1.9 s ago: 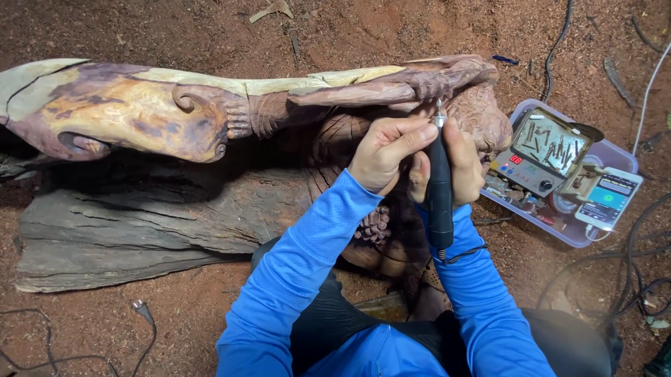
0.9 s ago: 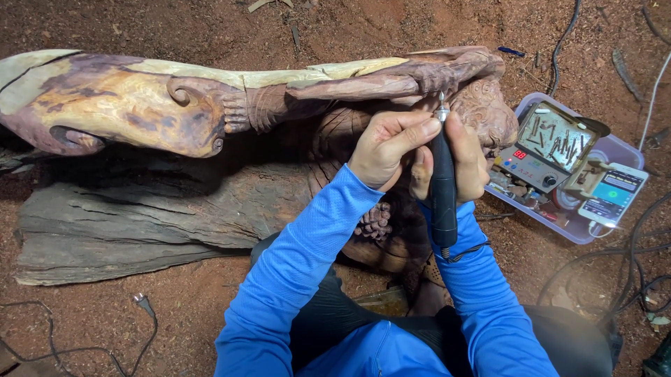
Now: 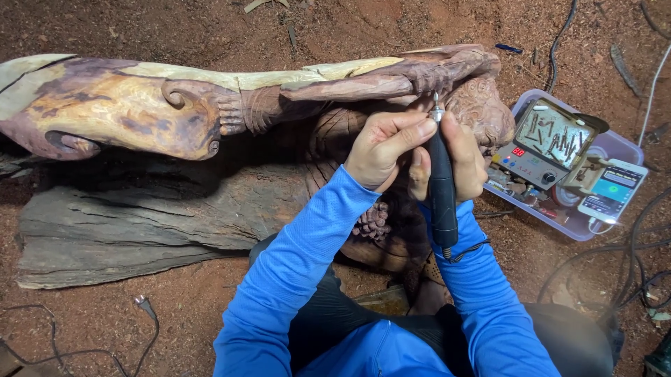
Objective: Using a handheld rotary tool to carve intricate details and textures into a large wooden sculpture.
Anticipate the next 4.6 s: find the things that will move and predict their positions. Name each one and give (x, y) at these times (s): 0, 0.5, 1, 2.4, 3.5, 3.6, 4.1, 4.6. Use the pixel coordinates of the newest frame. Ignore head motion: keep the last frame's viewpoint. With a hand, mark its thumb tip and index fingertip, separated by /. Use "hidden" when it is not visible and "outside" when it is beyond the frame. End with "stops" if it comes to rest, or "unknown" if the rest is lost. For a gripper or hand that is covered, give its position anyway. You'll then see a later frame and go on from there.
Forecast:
black handheld rotary tool: (441, 182) (482, 182) (478, 185) (478, 179) (489, 182) stops
left hand: (427, 128)/(435, 142) (442, 133)/(450, 125) (436, 124)/(452, 124) (436, 121)/(453, 126) (448, 124)/(463, 118) (445, 125)/(461, 121) (446, 128)/(462, 124) (441, 126)/(457, 127)
right hand: (418, 146)/(447, 116) (441, 148)/(459, 115) (445, 141)/(458, 113) (446, 137)/(458, 109) (459, 149)/(470, 111) stops

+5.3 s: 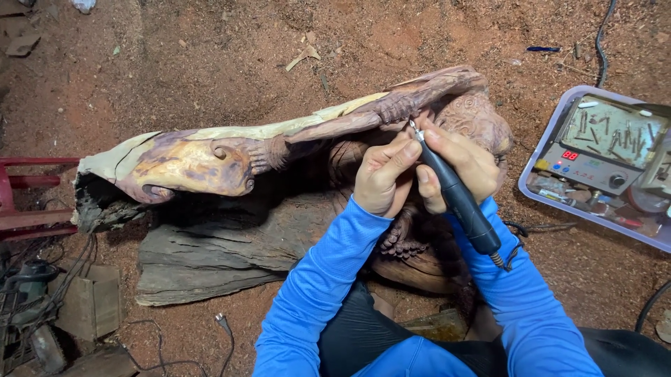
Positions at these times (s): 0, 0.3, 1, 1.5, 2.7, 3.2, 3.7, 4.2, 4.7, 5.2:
black handheld rotary tool: (456, 195) (444, 196) (440, 194) (442, 193) (443, 194) (444, 196) (475, 180) (468, 180) (463, 181) (442, 191)
left hand: (416, 144)/(434, 143) (408, 149)/(423, 144) (408, 147)/(419, 154) (409, 147)/(425, 142) (414, 149)/(427, 143) (413, 149)/(427, 142) (425, 141)/(434, 135) (416, 137)/(423, 130) (410, 135)/(420, 132) (416, 144)/(425, 139)
right hand: (418, 170)/(424, 132) (407, 170)/(419, 134) (407, 165)/(418, 134) (406, 167)/(417, 136) (408, 184)/(421, 143) (404, 181)/(416, 143) (429, 154)/(430, 125) (418, 150)/(422, 126) (414, 147)/(421, 123) (412, 169)/(429, 133)

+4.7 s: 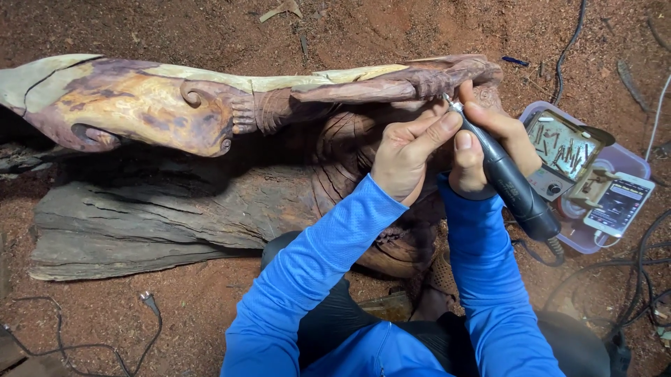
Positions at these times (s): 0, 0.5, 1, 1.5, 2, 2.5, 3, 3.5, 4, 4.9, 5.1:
black handheld rotary tool: (505, 177) (474, 184) (463, 184) (463, 184) (469, 189) (505, 185) (496, 176) (482, 178) (482, 174) (498, 179) (501, 175)
left hand: (454, 119)/(461, 118) (453, 130)/(461, 126) (442, 131)/(454, 143) (443, 131)/(453, 147) (451, 131)/(461, 128) (453, 135)/(463, 129) (442, 133)/(448, 115) (436, 128)/(445, 116) (436, 127)/(446, 121) (443, 129)/(453, 123) (449, 124)/(461, 120)
right hand: (462, 133)/(471, 108) (449, 157)/(470, 121) (433, 150)/(457, 121) (435, 147)/(458, 121) (446, 159)/(465, 126) (465, 140)/(470, 115) (450, 136)/(455, 114) (438, 128)/(447, 112) (441, 125)/(449, 106) (456, 130)/(463, 111) (462, 130)/(468, 108)

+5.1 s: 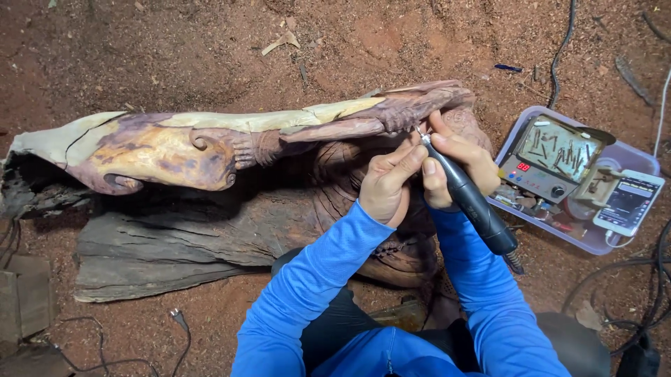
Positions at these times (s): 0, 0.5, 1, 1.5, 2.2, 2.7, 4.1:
black handheld rotary tool: (469, 196) (469, 197) (473, 198) (470, 206) (465, 200) (464, 202) (446, 204)
left hand: (420, 152)/(432, 146) (421, 151)/(434, 145) (423, 152)/(435, 148) (433, 155)/(443, 147) (426, 154)/(436, 148) (424, 155)/(435, 147) (419, 153)/(435, 151)
right hand: (428, 158)/(433, 138) (429, 160)/(435, 139) (433, 161)/(437, 141) (432, 182)/(442, 148) (430, 174)/(437, 140) (430, 176)/(438, 143) (415, 175)/(427, 145)

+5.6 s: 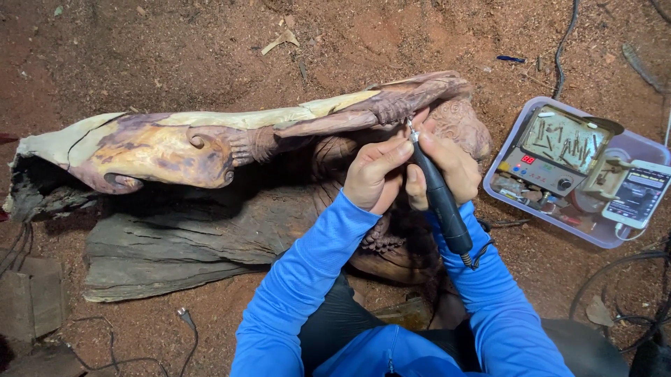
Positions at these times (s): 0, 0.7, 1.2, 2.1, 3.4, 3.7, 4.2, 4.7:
black handheld rotary tool: (440, 195) (448, 191) (472, 187) (481, 180) (489, 214) (479, 207) stops
left hand: (411, 145)/(426, 139) (418, 142)/(430, 137) (427, 148)/(430, 132) (417, 139)/(427, 134) (453, 177)/(464, 167) (436, 163)/(451, 156) (440, 161)/(459, 156) (435, 170)/(458, 160)
right hand: (408, 165)/(419, 134) (415, 162)/(426, 133) (432, 159)/(436, 125) (426, 141)/(430, 123) (490, 228)/(480, 179) (468, 213)/(465, 179) (460, 211)/(460, 176) (466, 215)/(462, 180)

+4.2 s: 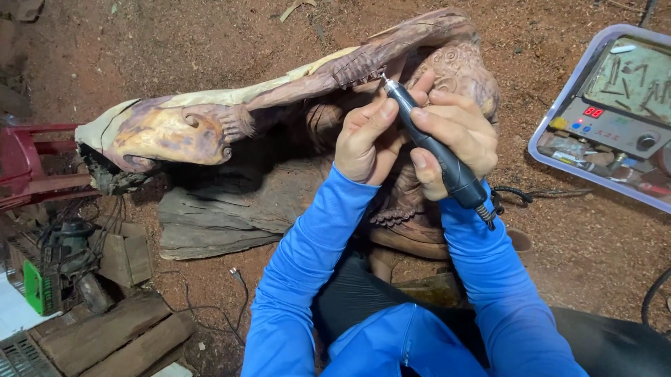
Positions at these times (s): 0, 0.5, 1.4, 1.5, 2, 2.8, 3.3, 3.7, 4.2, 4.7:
black handheld rotary tool: (438, 147) (437, 150) (439, 151) (438, 151) (433, 150) (458, 232) (495, 263) (490, 214) (487, 206) (484, 203)
left hand: (393, 100)/(421, 91) (390, 111)/(417, 97) (393, 113)/(419, 101) (392, 113)/(418, 99) (390, 111)/(417, 97) (416, 190)/(441, 176) (448, 212)/(467, 217) (439, 170)/(466, 167) (444, 165)/(462, 161) (446, 161)/(466, 159)
right hand: (409, 154)/(410, 114) (413, 157)/(413, 118) (416, 159)/(416, 119) (415, 158)/(415, 118) (409, 157)/(410, 118) (415, 232)/(436, 199) (449, 235)/(459, 210) (440, 198)/(442, 166) (441, 179)/(447, 152) (440, 177)/(444, 153)

